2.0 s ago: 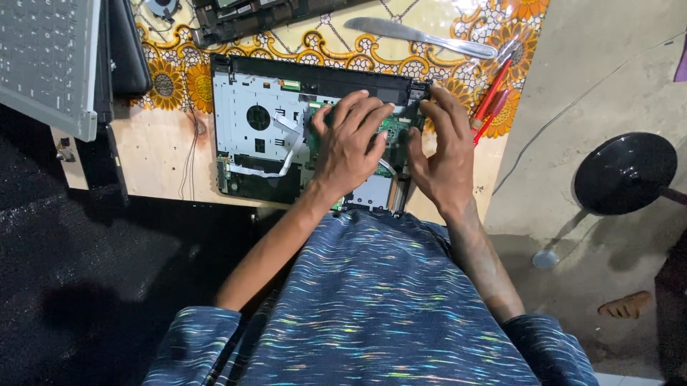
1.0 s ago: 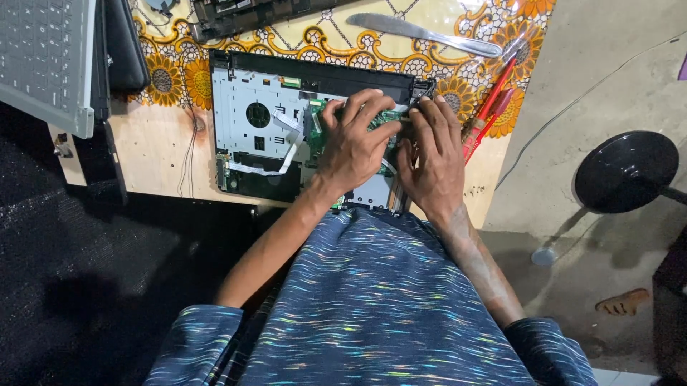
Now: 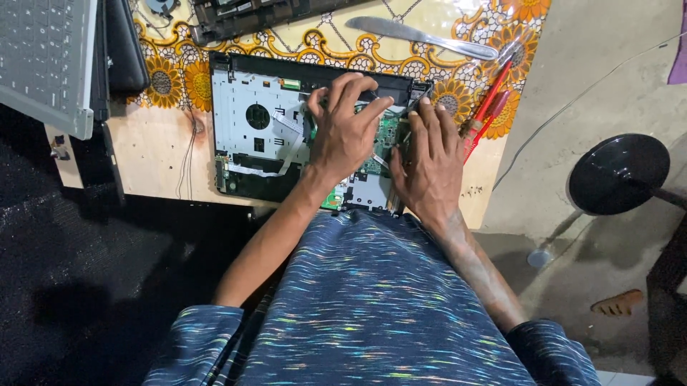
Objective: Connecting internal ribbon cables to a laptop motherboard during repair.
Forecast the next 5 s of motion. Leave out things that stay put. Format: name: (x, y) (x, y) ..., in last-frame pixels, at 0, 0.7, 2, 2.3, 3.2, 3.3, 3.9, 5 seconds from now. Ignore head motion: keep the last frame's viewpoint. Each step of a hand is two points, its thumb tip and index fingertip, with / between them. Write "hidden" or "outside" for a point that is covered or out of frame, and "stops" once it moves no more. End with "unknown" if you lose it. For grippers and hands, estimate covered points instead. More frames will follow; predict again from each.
left hand: (373, 111)/(389, 101) (388, 125)/(401, 114) (385, 130)/(397, 115) (365, 139)/(377, 122) (227, 67)/(224, 52) (227, 21)/outside outside unknown

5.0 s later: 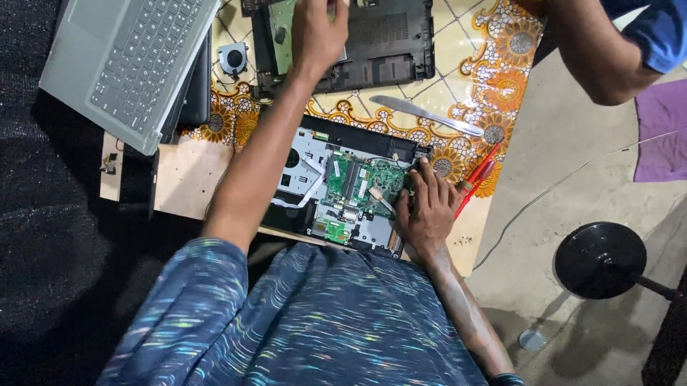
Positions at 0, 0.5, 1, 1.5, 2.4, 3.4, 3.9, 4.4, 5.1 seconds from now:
short thin cable with white connectors: hidden (311, 140) (366, 199) (377, 201) (370, 191) (376, 199) (371, 198) (361, 199) (354, 202)
right hand: (403, 190)/(412, 170) (403, 191)/(408, 171) (364, 203)/(370, 184) (377, 197)/(391, 193) (382, 194)/(397, 178) (388, 193)/(400, 181) (381, 189)/(397, 172) (357, 203)/(364, 191) (351, 204)/(348, 195)

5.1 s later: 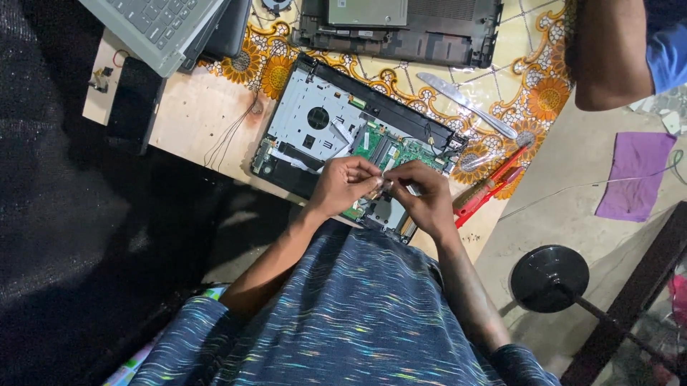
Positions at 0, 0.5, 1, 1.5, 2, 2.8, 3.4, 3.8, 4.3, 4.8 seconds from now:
short thin cable with white connectors: (384, 181) (360, 117) (352, 96) (351, 96) (351, 95) (353, 97) (354, 104) (355, 107) (360, 109) (356, 105)
left hand: (380, 180)/(381, 172) (349, 117)/(353, 113) (346, 101)/(349, 93) (342, 94)/(348, 91) (345, 99)/(347, 95) (339, 103)/(332, 65) (343, 101)/(347, 97) (346, 114)/(347, 113) (348, 111)/(352, 105) (349, 105)/(352, 104)
right hand: (385, 183)/(386, 173) (375, 116)/(374, 109) (361, 100)/(358, 95) (364, 101)/(360, 96) (359, 97)/(359, 95) (359, 99)/(361, 93) (352, 113)/(356, 104) (365, 116)/(362, 114) (364, 119)/(368, 120) (364, 113)/(363, 117)

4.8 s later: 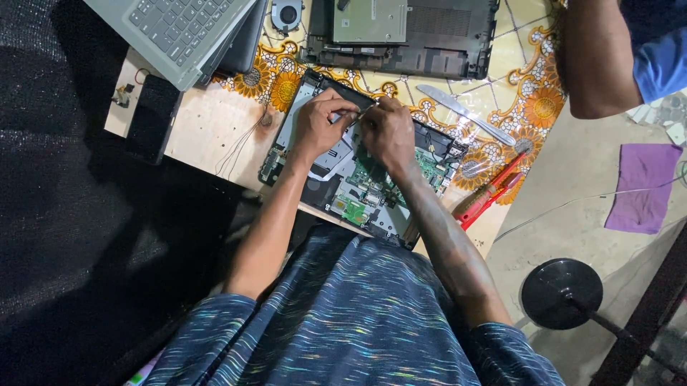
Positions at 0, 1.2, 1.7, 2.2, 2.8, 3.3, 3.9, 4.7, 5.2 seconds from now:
right hand: (367, 123)/(367, 127) (374, 135)/(374, 133) (360, 140)/(360, 139) (359, 145)/(360, 139) stops

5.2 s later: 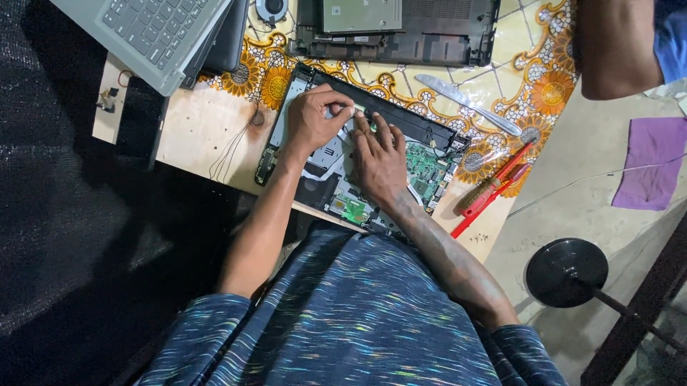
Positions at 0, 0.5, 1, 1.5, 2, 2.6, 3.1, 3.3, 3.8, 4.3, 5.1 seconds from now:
short thin cable with white connectors: (355, 113) (357, 111) (356, 112) (358, 112) (358, 111) (358, 115) (361, 115) (359, 115) (366, 120) (365, 136) (373, 134)
left hand: (348, 109)/(352, 106) (350, 108)/(351, 103) (350, 109)/(357, 103) (353, 110)/(358, 105) (354, 109)/(359, 106) (353, 107)/(357, 106) (353, 110)/(355, 107) (353, 109)/(355, 106) (351, 120)/(358, 112) (367, 140)/(370, 135) (366, 135)/(373, 136)
right hand: (357, 145)/(354, 135) (359, 145)/(355, 133) (356, 149)/(353, 137) (357, 147)/(356, 138) (359, 147)/(359, 139) (353, 150)/(355, 142) (354, 151)/(356, 143) (353, 148)/(356, 142) (375, 135)/(376, 136) (379, 144)/(373, 139) (477, 152)/(475, 147)

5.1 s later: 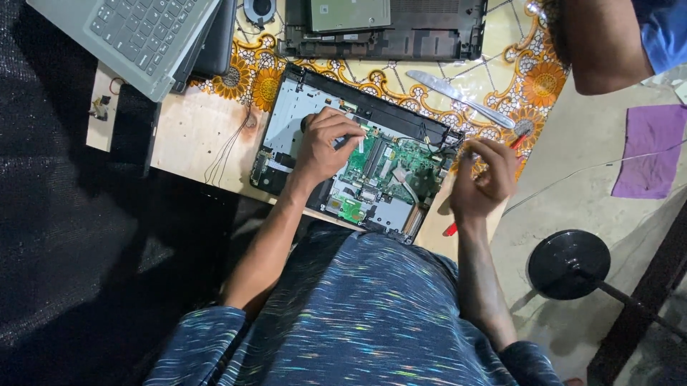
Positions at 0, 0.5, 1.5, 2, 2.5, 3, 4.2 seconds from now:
left hand: (358, 134)/(365, 134) (356, 132)/(359, 132) (366, 115)/(364, 121) (372, 118)/(369, 124) (372, 120)/(369, 124) (370, 121)/(366, 126) (365, 121)/(364, 127)
right hand: (470, 147)/(467, 142) (493, 198)/(498, 191) stops

